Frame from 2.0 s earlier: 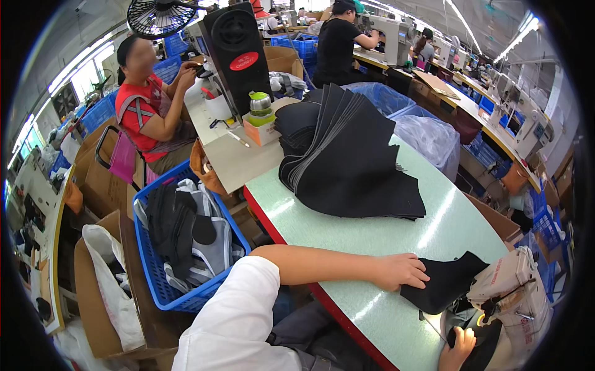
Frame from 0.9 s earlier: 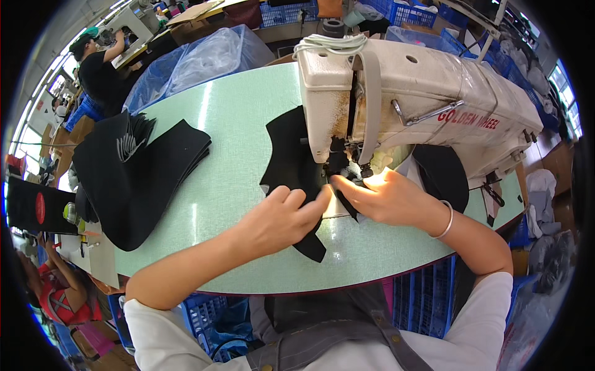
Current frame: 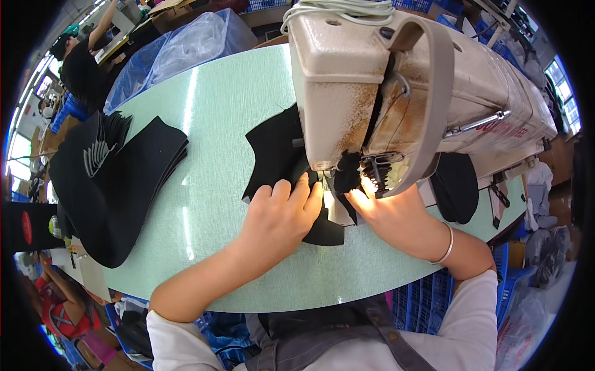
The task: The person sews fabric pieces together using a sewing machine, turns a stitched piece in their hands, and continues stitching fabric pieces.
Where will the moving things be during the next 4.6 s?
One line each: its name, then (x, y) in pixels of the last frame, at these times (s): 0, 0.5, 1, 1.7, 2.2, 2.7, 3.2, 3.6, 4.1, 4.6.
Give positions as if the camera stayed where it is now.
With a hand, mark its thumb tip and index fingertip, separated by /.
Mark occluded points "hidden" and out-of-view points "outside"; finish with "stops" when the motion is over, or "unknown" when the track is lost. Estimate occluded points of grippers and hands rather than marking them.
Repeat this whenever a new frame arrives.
black fabric bootie with gray reverse side: (286, 167) (290, 170) (292, 168) (292, 167) (290, 159) (287, 152) (284, 138) (288, 139) (289, 144) (288, 137)
left hand: (296, 212)/(308, 189) (307, 220)/(317, 205) (305, 216)/(319, 204) (307, 230)/(316, 216) (305, 216)/(316, 204) (294, 223)/(319, 203) (293, 206)/(312, 193) (302, 207)/(318, 195) (299, 206)/(316, 199) (315, 204)/(321, 193)
right hand: (363, 202)/(355, 189) (357, 216)/(343, 194) (354, 211)/(340, 187) (358, 220)/(344, 195) (353, 212)/(345, 194) (350, 222)/(342, 202) (351, 211)/(337, 190) (380, 179)/(375, 172) (350, 190)/(349, 183) (392, 177)/(385, 172)

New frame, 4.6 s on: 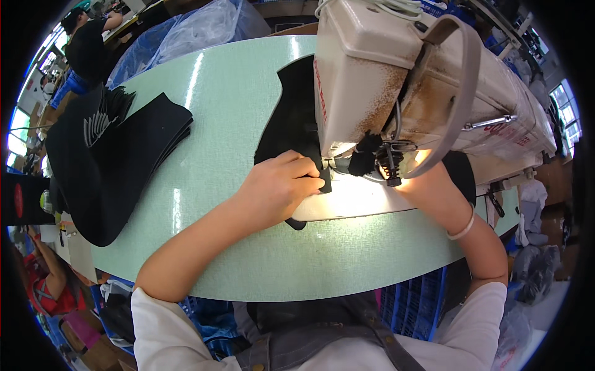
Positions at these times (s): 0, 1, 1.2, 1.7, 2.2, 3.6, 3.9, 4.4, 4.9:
black fabric bootie with gray reverse side: (294, 125) (296, 137) (297, 134) (297, 125) (279, 125) (290, 128) (290, 125) stops
left hand: (316, 194)/(322, 184) (301, 186)/(311, 183) (303, 182)/(313, 178) (303, 180)/(312, 172) (292, 171)/(306, 163) (292, 199)/(292, 197) (291, 196)/(291, 194) (299, 200)/(298, 195) (270, 177)/(285, 169)
right hand: (393, 174)/(387, 169) (355, 204)/(346, 189) (347, 203)/(336, 184) (347, 192)/(336, 175) (348, 200)/(340, 181) (346, 182)/(357, 176) (364, 180)/(341, 167) (360, 184)/(344, 171) (382, 176)/(375, 171)

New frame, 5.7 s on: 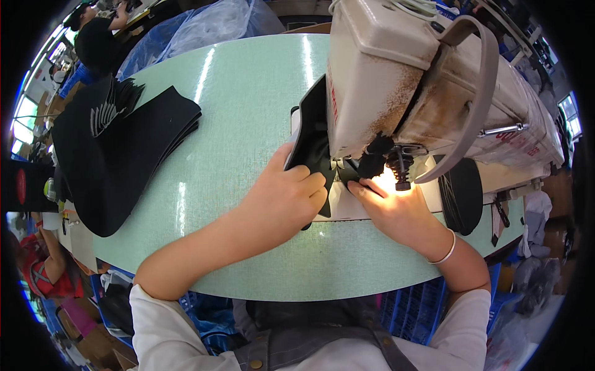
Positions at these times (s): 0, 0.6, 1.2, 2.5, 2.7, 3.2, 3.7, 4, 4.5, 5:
black fabric bootie with gray reverse side: (313, 144) (314, 140) (312, 134) (306, 101) stops
large black fabric upper panel: hidden hidden hidden hidden (130, 152) (131, 149) (161, 233) (221, 250) (247, 259) (250, 258)
black oval fabric sole piece: hidden hidden hidden hidden (464, 188) (450, 191) (455, 195) (451, 194) (392, 180) (413, 189)
left hand: (299, 203)/(315, 195) (306, 203)/(323, 193) (306, 207)/(322, 189) (294, 183)/(301, 168) (196, 152)/(184, 127) (165, 156)/(153, 135) (228, 232)/(213, 224) (294, 248)/(302, 198) (320, 252)/(325, 196) (329, 239)/(327, 185)
right hand: (372, 198)/(353, 181) (360, 198)/(351, 184) (364, 207)/(349, 182) (376, 185)/(361, 168) (434, 172)/(433, 153) (432, 154)/(443, 139) (453, 165)/(452, 148) (448, 154)/(453, 156) (407, 197)/(394, 177) (368, 208)/(353, 183)

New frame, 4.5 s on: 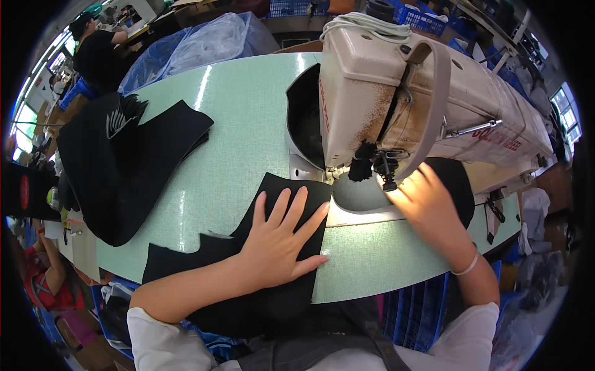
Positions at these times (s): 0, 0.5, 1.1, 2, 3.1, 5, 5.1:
large black fabric upper panel: (253, 264) (255, 265) (266, 265) (264, 260) (268, 254) (275, 199) (272, 205)
black oval fabric sole piece: (386, 188) (405, 195) (414, 198) (409, 199) (402, 230) (358, 239) (359, 240)
left hand: (321, 259)/(324, 206) (329, 246)/(325, 196) (332, 252)/(327, 201) (332, 235)/(323, 197) (322, 252)/(325, 195) (329, 254)/(349, 219) (332, 264)/(362, 235)
right hand: (400, 203)/(387, 185) (364, 216)/(349, 193) (363, 213)/(353, 194) (359, 196)/(345, 179) (362, 201)/(356, 188) (356, 223)/(354, 203) (358, 229)/(353, 208)

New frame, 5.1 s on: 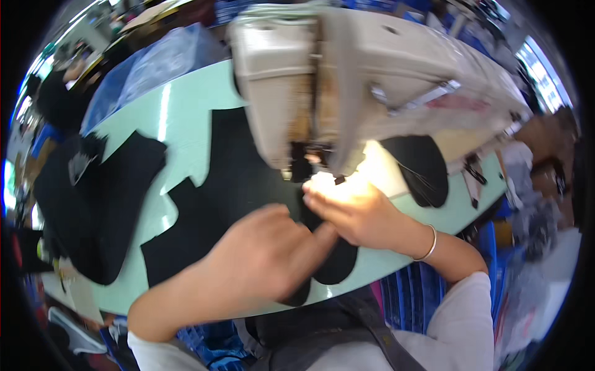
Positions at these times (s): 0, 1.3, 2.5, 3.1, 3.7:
black fabric bootie with gray reverse side: (236, 82) (271, 55) (207, 43) (169, 235) (197, 326)
black oval fabric sole piece: (332, 232) (326, 206) stops
black thread snips: (474, 171) (438, 148) (479, 173) (476, 183) (476, 183)
left hand: (306, 265)/(329, 229) (262, 93)/(262, 88) (204, 37)/(201, 44) (190, 297)/(175, 242) (221, 370)/(201, 301)
right hand: (329, 221)/(318, 200) (443, 151)/(437, 142) (474, 174)/(477, 167) (411, 219)/(403, 213) (216, 207)/(173, 199)

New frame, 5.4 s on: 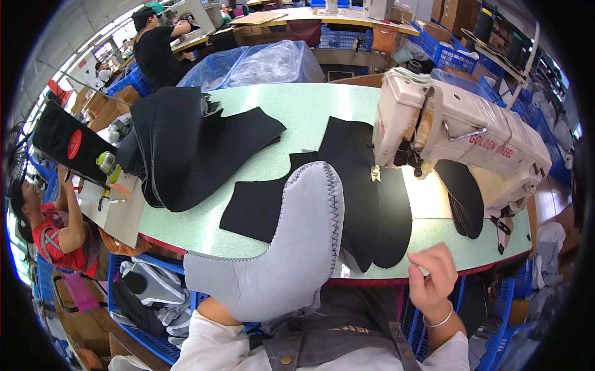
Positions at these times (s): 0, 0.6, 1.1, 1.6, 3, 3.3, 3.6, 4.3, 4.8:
black fabric bootie with gray reverse side: (284, 250) (300, 256) (350, 301) (368, 303) hidden hidden hidden hidden hidden
large black fabric upper panel: (311, 172) (311, 172) (311, 172) (311, 172) (330, 177) (334, 174) (330, 170) (337, 165) (336, 157)
black oval fabric sole piece: (394, 209) (394, 209) (394, 209) (394, 209) (392, 224) (392, 224) (394, 219) (392, 204) (390, 195)
left hand: (297, 225)/(322, 188) (317, 241)/(339, 221) (367, 301)/(377, 287) (311, 324)/(325, 318) (340, 243)/(373, 196) (341, 240)/(371, 200) (344, 230)/(371, 197) (342, 256)/(350, 253) (344, 230)/(353, 230)
right hand: (401, 266)/(411, 253) (381, 324)/(381, 318) (399, 311)/(411, 271) (438, 291)/(444, 284) (385, 212)/(388, 186) (386, 213)/(386, 188) (394, 208)/(392, 190) (394, 216)/(391, 204) (396, 208)/(391, 193)

